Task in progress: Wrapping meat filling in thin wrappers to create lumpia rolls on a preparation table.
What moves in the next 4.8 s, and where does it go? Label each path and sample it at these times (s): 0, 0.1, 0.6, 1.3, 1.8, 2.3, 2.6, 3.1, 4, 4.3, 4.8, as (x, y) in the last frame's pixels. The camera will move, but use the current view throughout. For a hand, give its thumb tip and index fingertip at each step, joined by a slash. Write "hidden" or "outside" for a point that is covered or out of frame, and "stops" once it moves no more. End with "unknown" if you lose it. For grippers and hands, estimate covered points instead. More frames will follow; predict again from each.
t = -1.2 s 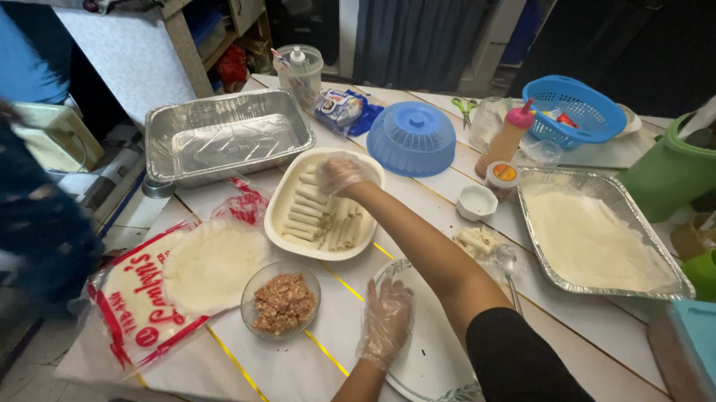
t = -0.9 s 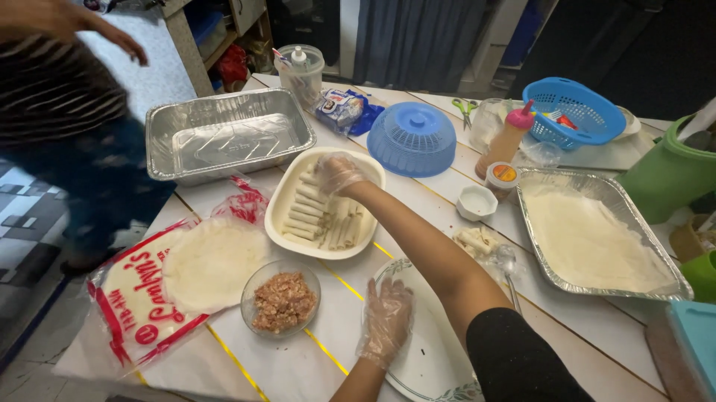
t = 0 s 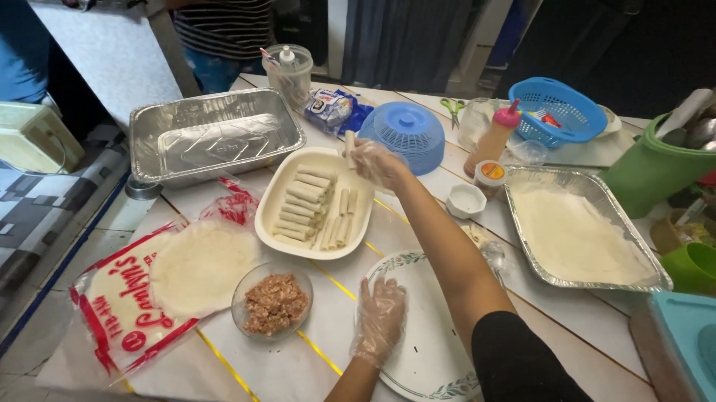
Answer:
short lumpia roll: (350, 148) (351, 152) (352, 158) (349, 173) (348, 200) hidden hidden hidden hidden hidden hidden
short lumpia roll: hidden hidden hidden hidden hidden hidden hidden (342, 225) (346, 227) (328, 231) (314, 229)
left hand: (402, 303)/(405, 297) (400, 304)/(402, 294) (398, 308)/(401, 290) (398, 307)/(401, 294) (397, 308)/(400, 293) (396, 306)/(400, 292) (397, 309)/(401, 292) (396, 310)/(400, 293) (364, 233)/(361, 225) (339, 231)/(336, 220) (329, 229)/(327, 224)
right hand: (350, 156)/(339, 145) (351, 157)/(341, 144) (355, 150)/(349, 143) (355, 169)/(348, 161) (358, 189)/(360, 190) (360, 170)/(362, 177) (349, 204)/(344, 209) (355, 233)/(356, 226) (355, 230)/(353, 219) (345, 205)/(346, 204) (362, 176)/(365, 175)

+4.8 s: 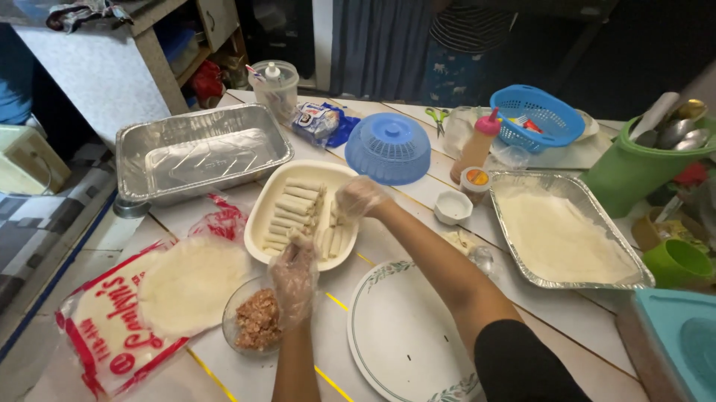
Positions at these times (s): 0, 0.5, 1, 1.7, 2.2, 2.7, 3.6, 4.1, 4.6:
short lumpia roll: (300, 238) (308, 242) (315, 247) (291, 244) (303, 254) (317, 253) (321, 254) (322, 254) (420, 322)
short lumpia roll: (335, 212) (332, 235) (328, 243) (339, 203) (430, 338) (418, 347) (429, 345) (428, 347) (461, 302)
left hand: (314, 238)/(312, 232) (318, 248)/(309, 239) (323, 244)/(319, 236) (283, 240)/(284, 233) (294, 248)/(295, 249) (311, 249)/(314, 244) (316, 249)/(318, 244) (318, 249)/(320, 244) (413, 316)/(417, 318)
right hand: (347, 184)/(350, 184) (328, 238)/(329, 231) (324, 244)/(326, 240) (338, 208)/(344, 203) (430, 341)/(429, 337) (426, 343)/(423, 333) (438, 329)/(433, 330) (446, 340)/(437, 326) (475, 310)/(471, 302)

